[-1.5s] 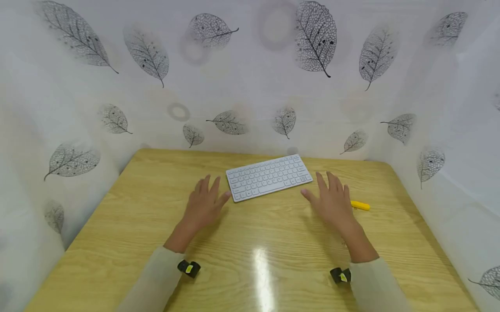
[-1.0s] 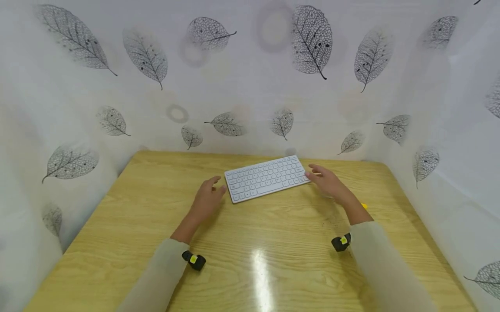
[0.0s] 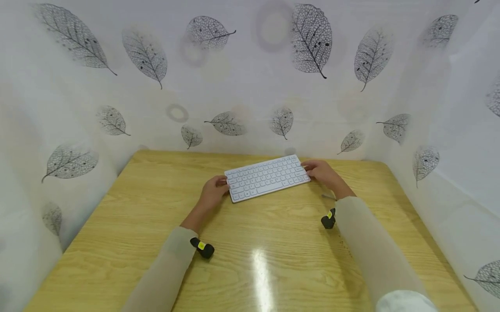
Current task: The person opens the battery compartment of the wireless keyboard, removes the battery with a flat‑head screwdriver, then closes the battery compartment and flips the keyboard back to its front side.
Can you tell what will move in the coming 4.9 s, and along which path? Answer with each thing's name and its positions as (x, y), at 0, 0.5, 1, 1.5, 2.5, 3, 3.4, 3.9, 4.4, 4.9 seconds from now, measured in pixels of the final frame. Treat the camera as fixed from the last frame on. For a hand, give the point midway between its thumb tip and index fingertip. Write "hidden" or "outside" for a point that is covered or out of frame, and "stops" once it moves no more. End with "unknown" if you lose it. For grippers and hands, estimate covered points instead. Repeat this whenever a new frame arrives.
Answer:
white wireless keyboard: (267, 178) (267, 178) (267, 178) (267, 180) (263, 187) (263, 192) (264, 195) (265, 200) stops
left hand: (228, 181) (228, 183) (229, 183) (227, 183) (221, 185) (221, 187) (221, 190) (221, 194) (221, 189) (222, 185)
right hand: (305, 168) (304, 168) (304, 170) (305, 173) (304, 186) (305, 194) (307, 201) (309, 206) (310, 210) (311, 213)

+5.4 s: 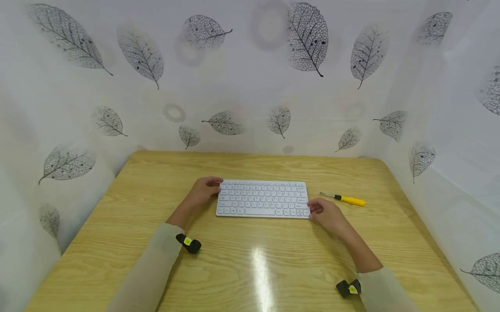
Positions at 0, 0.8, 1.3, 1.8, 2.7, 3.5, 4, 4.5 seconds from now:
white wireless keyboard: (263, 198) (263, 196) (263, 194) (263, 192) (262, 185) (264, 180) (267, 182) (261, 176)
left hand: (221, 184) (221, 180) (221, 176) (223, 169) (228, 156) (234, 151) (237, 149) (238, 141)
right hand: (309, 212) (308, 211) (308, 210) (306, 210) (296, 208) (252, 189) (237, 177) (232, 168)

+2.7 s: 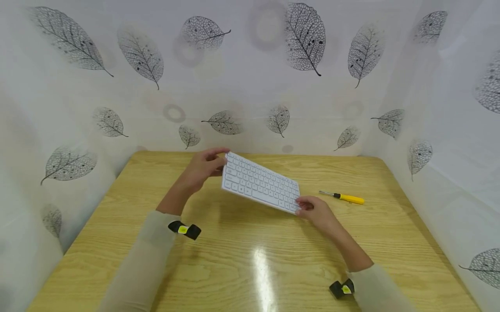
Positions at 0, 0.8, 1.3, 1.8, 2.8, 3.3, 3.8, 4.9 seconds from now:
white wireless keyboard: (262, 184) (264, 179) (266, 181) (260, 175) (250, 177) (255, 174) (264, 172) (286, 174)
left hand: (227, 155) (233, 151) (236, 148) (237, 140) (242, 128) (257, 126) (269, 127) (280, 166)
right hand: (296, 207) (251, 187) (236, 176) (231, 167) (240, 150) (255, 148) (273, 146) (313, 153)

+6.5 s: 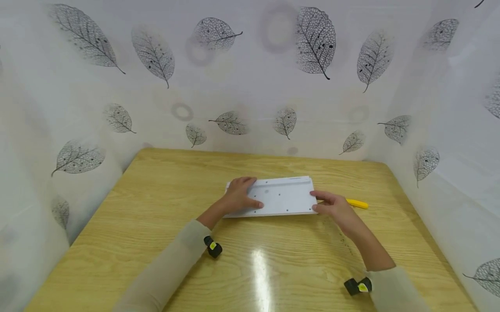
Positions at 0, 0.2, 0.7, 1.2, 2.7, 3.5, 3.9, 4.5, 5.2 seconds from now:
white wireless keyboard: (271, 197) (269, 199) (264, 203) stops
small white battery cover: (297, 179) (295, 183) (290, 188) stops
left hand: (259, 191) (258, 192) (255, 195) (255, 196) (265, 191) (284, 188) (289, 189) stops
right hand: (311, 199) (309, 203) (303, 210) (303, 212) (299, 191) stops

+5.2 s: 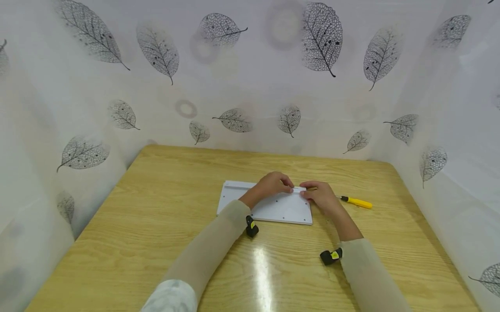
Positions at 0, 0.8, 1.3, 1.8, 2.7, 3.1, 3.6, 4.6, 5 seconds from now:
small white battery cover: (295, 189) (295, 188) (295, 188) (295, 187) (287, 180) (271, 175) (253, 171) (240, 167) (240, 167)
left hand: (293, 190) (293, 189) (293, 189) (293, 188) (284, 179) (269, 175) (250, 170) (238, 166) (238, 166)

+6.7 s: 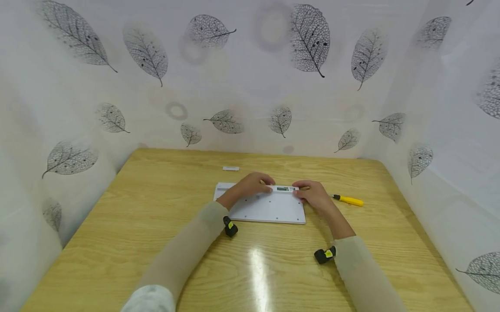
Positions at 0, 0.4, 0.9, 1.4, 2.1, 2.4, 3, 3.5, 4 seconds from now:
right hand: (293, 189) (293, 189) (295, 186) (313, 186) (343, 190) (349, 194) (350, 200) (350, 199) (355, 188)

